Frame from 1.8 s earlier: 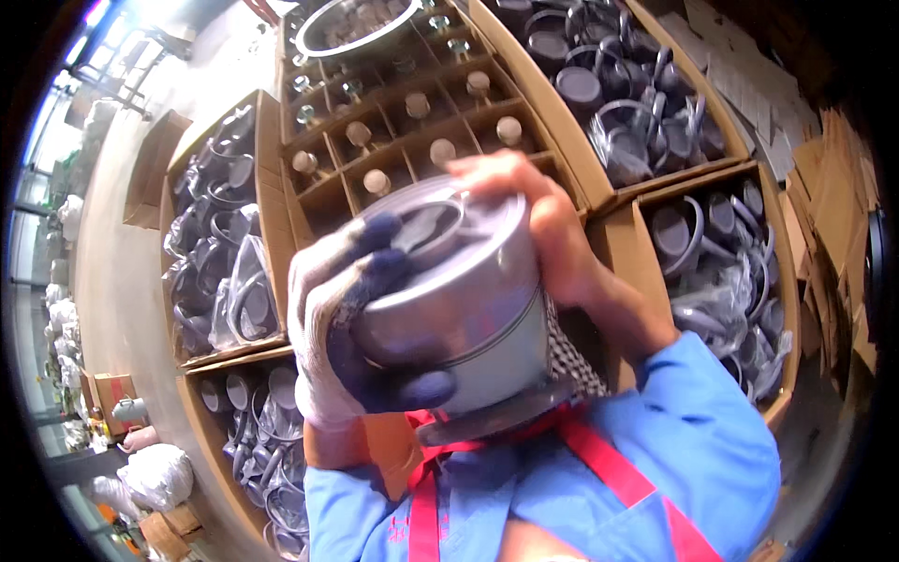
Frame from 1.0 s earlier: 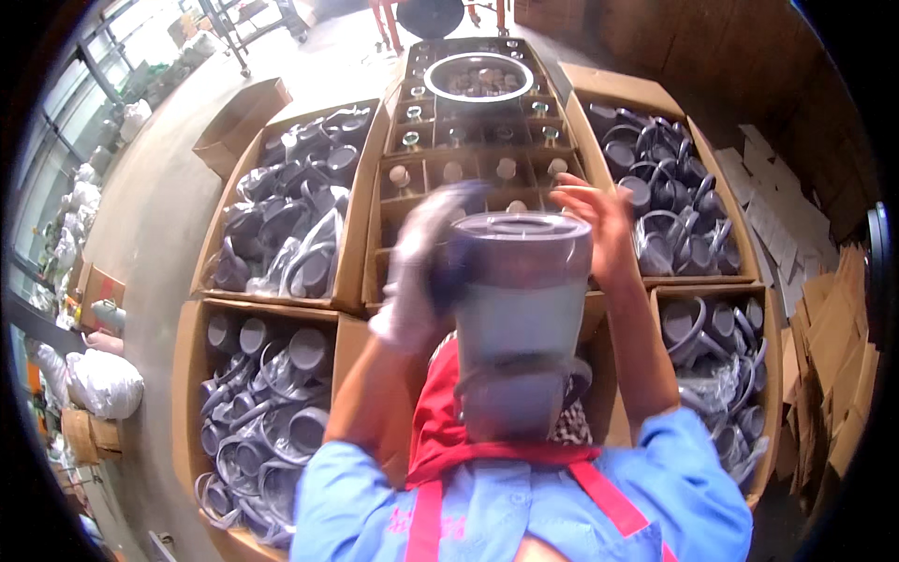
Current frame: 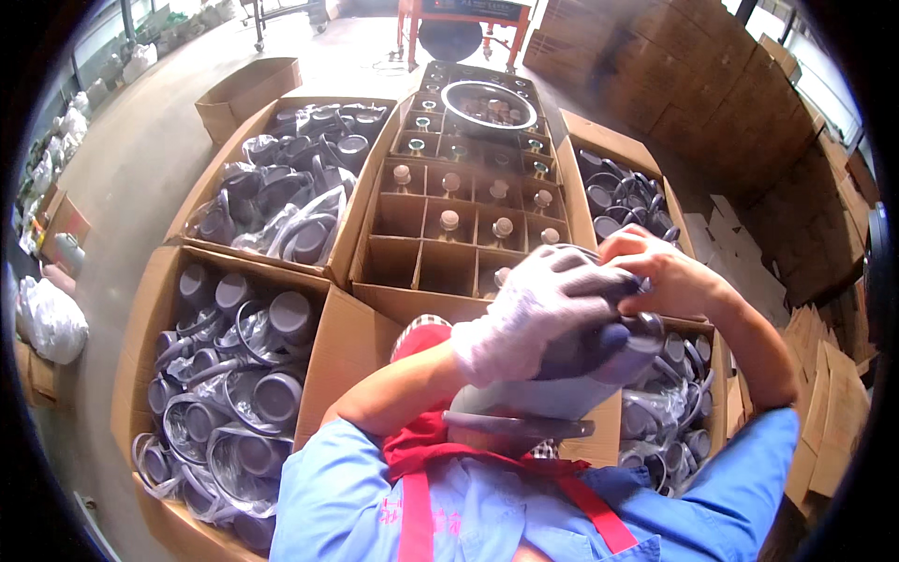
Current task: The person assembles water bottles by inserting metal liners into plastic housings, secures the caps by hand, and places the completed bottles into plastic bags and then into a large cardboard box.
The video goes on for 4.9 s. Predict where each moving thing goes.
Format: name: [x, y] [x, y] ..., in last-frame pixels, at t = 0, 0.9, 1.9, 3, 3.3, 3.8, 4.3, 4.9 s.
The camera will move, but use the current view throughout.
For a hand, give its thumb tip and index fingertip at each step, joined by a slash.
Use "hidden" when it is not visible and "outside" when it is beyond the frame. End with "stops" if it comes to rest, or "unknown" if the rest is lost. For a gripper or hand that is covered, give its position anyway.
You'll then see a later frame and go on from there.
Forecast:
green thermos housing with gray handle: [548, 386] [527, 332] [520, 319] [653, 393] [733, 394] [728, 394] [745, 469] [705, 466]
gray thermos base cap: [607, 320] [579, 262] [538, 256] hidden hidden hidden hidden hidden
clear plastic bag: hidden hidden [387, 212] [635, 321] [684, 306] [726, 403] [739, 487] [703, 481]
lavender thermos housing with gray handle: hidden hidden hidden hidden hidden hidden [666, 377] [637, 287]
left hand: [582, 339]/[605, 313] [435, 229]/[436, 195] [489, 175]/[499, 184] [650, 360]/[653, 348] [672, 341]/[668, 343] [710, 454]/[732, 448] [688, 394]/[688, 395] [555, 213]/[557, 193]
right hand: [611, 306]/[598, 279] [569, 232]/[596, 243] [530, 181]/[510, 178] [709, 449]/[656, 460] [748, 483]/[714, 497] [728, 494]/[720, 478] [747, 558]/[744, 548] [753, 520]/[739, 519]

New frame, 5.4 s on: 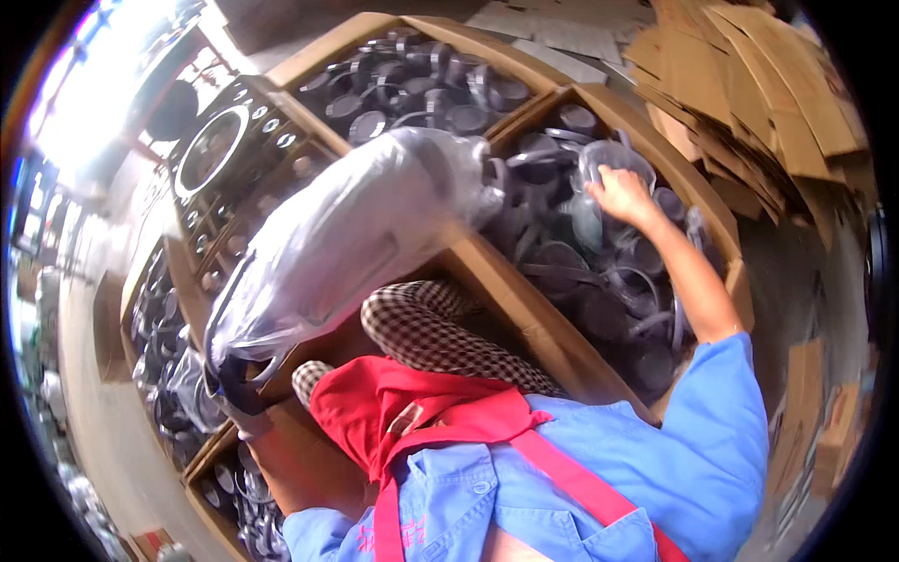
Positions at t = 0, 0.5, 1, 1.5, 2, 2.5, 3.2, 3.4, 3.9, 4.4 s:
lavender thermos housing with gray handle: [344, 239] [224, 362] [330, 325] [337, 353] [357, 336] [345, 304] [347, 329] [347, 329] [311, 359] [291, 347]
gray thermos base cap: [435, 169] [278, 271] [224, 254] [231, 299] [250, 248] [245, 218] [304, 190] [303, 194] [300, 203] [255, 144]
clear plastic bag: [372, 218] [353, 235] [295, 383] stops
shiny silver thermos liner: hidden hidden hidden hidden [226, 275] [226, 275] [171, 239] [190, 226] [275, 307] [276, 312]
left hand: [219, 365]/[216, 348] [195, 480]/[172, 470] [411, 469]/[403, 445] [188, 337]/[192, 280] [228, 276]/[209, 236] [213, 247]/[191, 199] [190, 256]/[166, 232] [192, 286]/[170, 241] [255, 308]/[265, 283] [244, 235]/[244, 200]
right hand: [584, 188]/[603, 173] [468, 209]/[467, 209] [266, 168]/[273, 204] [254, 247]/[242, 242] [265, 186]/[257, 192] [288, 126]/[258, 188] [269, 178]/[260, 218] [224, 149]/[208, 183] [307, 193]/[298, 199] [237, 190]/[237, 184]

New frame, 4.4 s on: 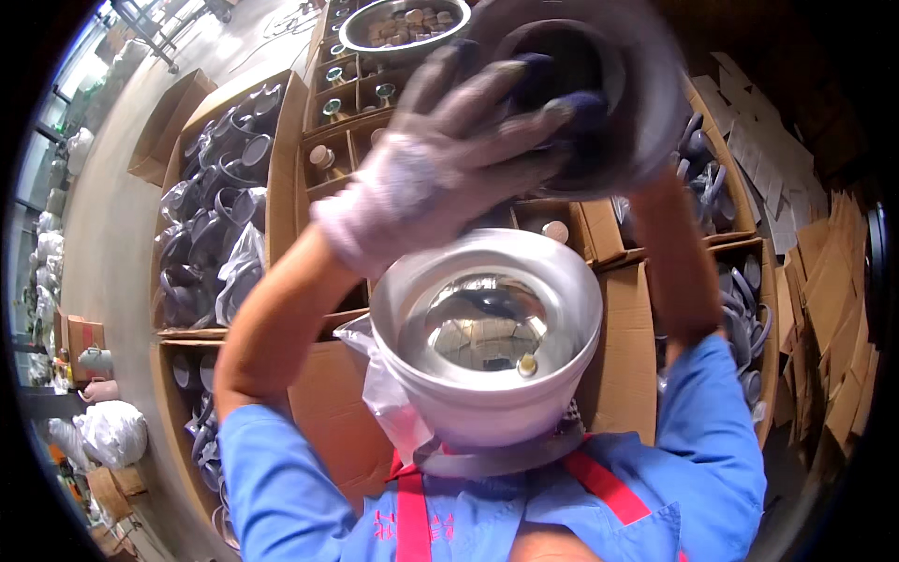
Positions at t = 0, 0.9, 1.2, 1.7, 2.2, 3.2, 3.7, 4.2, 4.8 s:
lavender thermos housing with gray handle: [487, 386] [504, 427] [496, 421] [481, 404] [477, 420] [492, 395] [485, 433] [518, 509] [487, 514]
gray thermos base cap: [576, 91] [517, 300] [496, 304] [475, 293] [466, 321] [510, 281] [562, 307] [649, 460] [604, 445]
clear plastic bag: [389, 393] [389, 393] [389, 393] [389, 393] [389, 393] [389, 393] [389, 393] [389, 393] [398, 351]
left hand: [489, 185]/[546, 154] [490, 437]/[485, 300] [487, 386]/[507, 293] [341, 324]/[394, 239] [347, 260]/[422, 276] [430, 280]/[431, 244] [520, 338]/[524, 300] outside [294, 203]/[302, 195]
right hand: [517, 122]/[489, 102] [636, 217]/[494, 224] [590, 378]/[570, 291] [630, 208]/[537, 228] [561, 333]/[524, 311] [591, 171]/[506, 215] [596, 205]/[542, 227] [685, 487]/[692, 476] [656, 468]/[619, 332]

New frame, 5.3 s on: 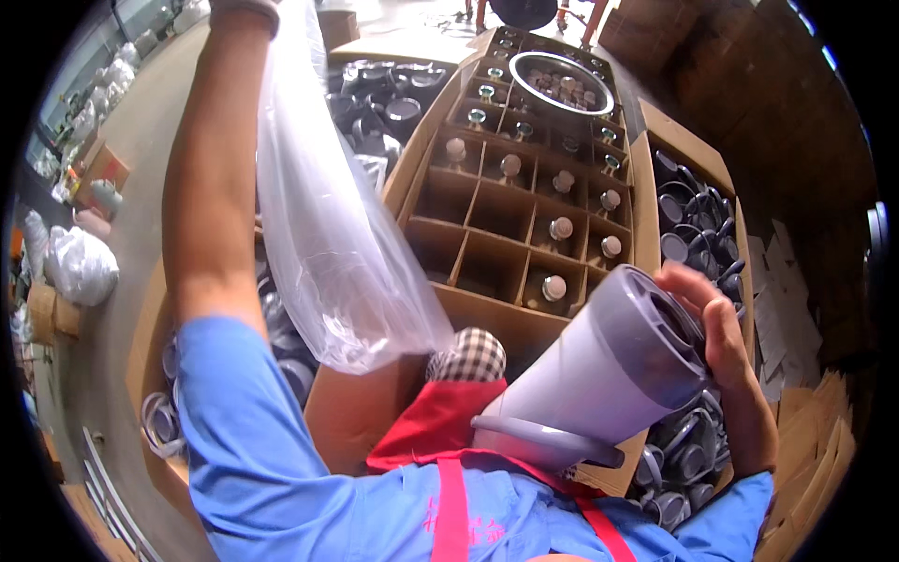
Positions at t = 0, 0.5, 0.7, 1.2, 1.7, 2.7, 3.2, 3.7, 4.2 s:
lavender thermos housing with gray handle: [576, 393] [570, 352] [570, 352] [519, 416] [422, 214] [374, 152] stops
gray thermos base cap: [650, 334] [614, 266] [614, 266] hidden hidden hidden hidden hidden hidden
clear plastic bag: [337, 232] [527, 198] [557, 280] [514, 293] [452, 224] [385, 168] hidden hidden hidden
green thermos housing with gray handle: hidden hidden hidden [228, 200] [228, 200] [290, 204] [246, 149] [436, 261] [501, 383]
gray thermos base cap: hidden hidden hidden hidden hidden hidden hidden [674, 307] [569, 285]
clear plastic bag: hidden hidden hidden hidden hidden [327, 205] [385, 154] [596, 352] [596, 352]
left hand: [321, 3]/[306, 9] [464, 212]/[469, 200] [466, 349]/[480, 330] [480, 406]/[495, 401] [357, 285]/[353, 237] [239, 157]/[248, 165] [32, 264]/[36, 215] outside/[221, 537] [539, 238]/[562, 230]
right hand: [728, 304]/[664, 271] [686, 252]/[670, 262] [588, 406]/[593, 409] [516, 494]/[518, 484] [528, 310]/[529, 293] [512, 242]/[499, 212] [528, 231]/[533, 211] [668, 193]/[632, 177] [658, 290]/[601, 273]

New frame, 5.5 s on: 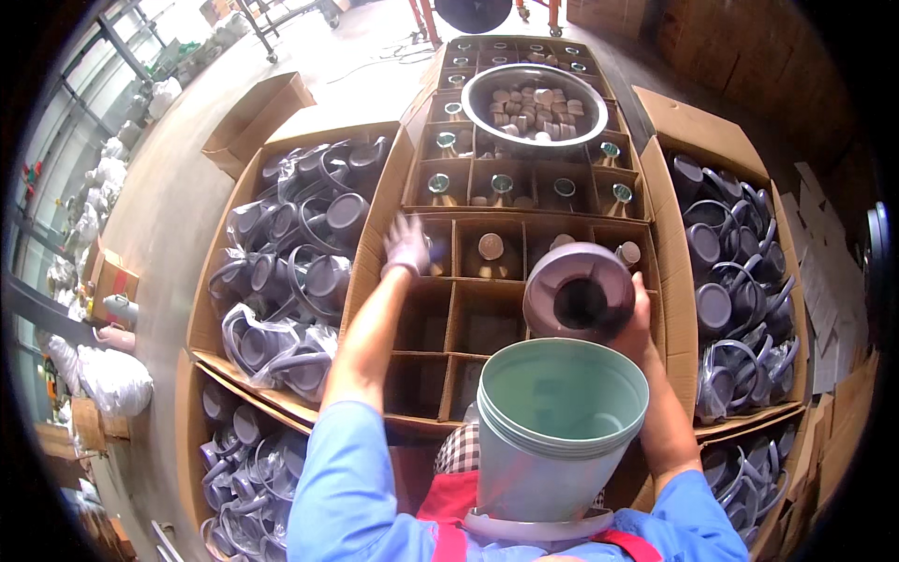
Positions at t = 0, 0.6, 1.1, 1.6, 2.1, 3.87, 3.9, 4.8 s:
green thermos housing with gray handle: [555, 436] [555, 436] [515, 462] [534, 515] [534, 515] outside stops
gray thermos base cap: [579, 295] [588, 348] [597, 441] [574, 296] [688, 488] outside outside [543, 561]
shiny silver thermos liner: [430, 253] [536, 343] [565, 462] [548, 480] [548, 480] hidden hidden hidden
left hand: [425, 234]/[409, 213] [489, 537]/[572, 543] [556, 511]/[581, 462] [577, 312]/[581, 234] [624, 487]/[706, 469] outside/[542, 552] outside/[540, 551] [501, 537]/[522, 508]
right hand: [639, 271]/[588, 267] [610, 356]/[546, 263] [701, 360]/[659, 360] [564, 282]/[550, 259] [637, 473]/[594, 424] outside/[611, 537] outside/[608, 535] [711, 483]/[608, 471]

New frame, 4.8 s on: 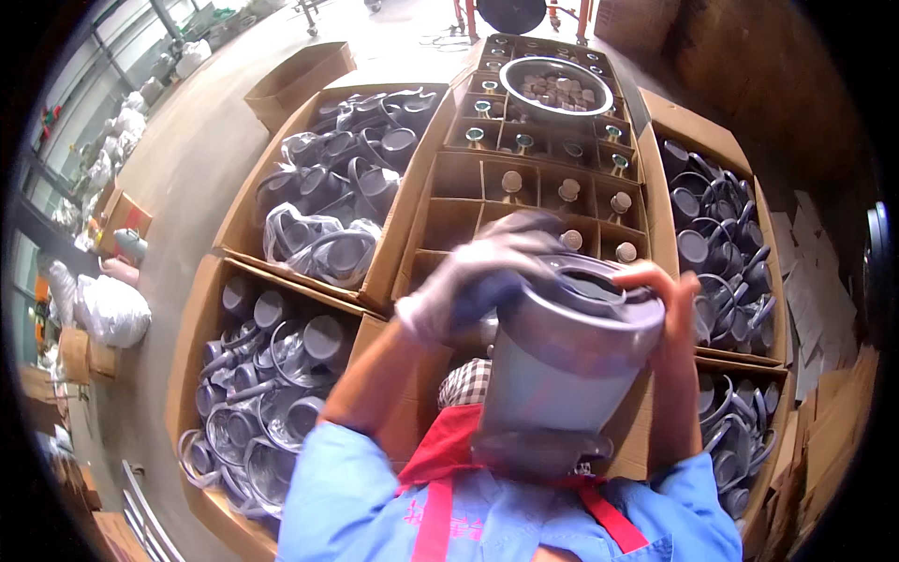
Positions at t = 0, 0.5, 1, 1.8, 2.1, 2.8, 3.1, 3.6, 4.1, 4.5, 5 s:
green thermos housing with gray handle: [551, 393] [532, 437] [503, 519] [556, 438] [556, 438] [542, 431] [553, 408] [582, 424] [738, 467] [747, 546] [719, 555]
gray thermos base cap: [583, 309] [607, 369] [627, 468] [671, 413] [671, 413] [589, 352] [609, 333] hidden hidden hidden hidden
clear plastic bag: [625, 383] [625, 383] [625, 383] [566, 336] [603, 242] [579, 238] [565, 344] [586, 380] [764, 479] [745, 560] outside
left hand: [540, 310]/[556, 268] [580, 363]/[594, 340] outside/[642, 555] [584, 275]/[592, 281] [534, 235]/[527, 253] [440, 257]/[454, 237] [480, 432]/[476, 429] [490, 408]/[497, 403] [685, 551]/[704, 549] [755, 432]/[772, 435] [803, 376]/[809, 375]
right hand: [698, 274]/[614, 288] [655, 269]/[590, 281] [687, 490]/[685, 482] [769, 343]/[729, 290] [663, 259]/[660, 248] [699, 266]/[660, 234] [623, 396]/[614, 348] [524, 539]/[536, 528] outside/[693, 560] unknown

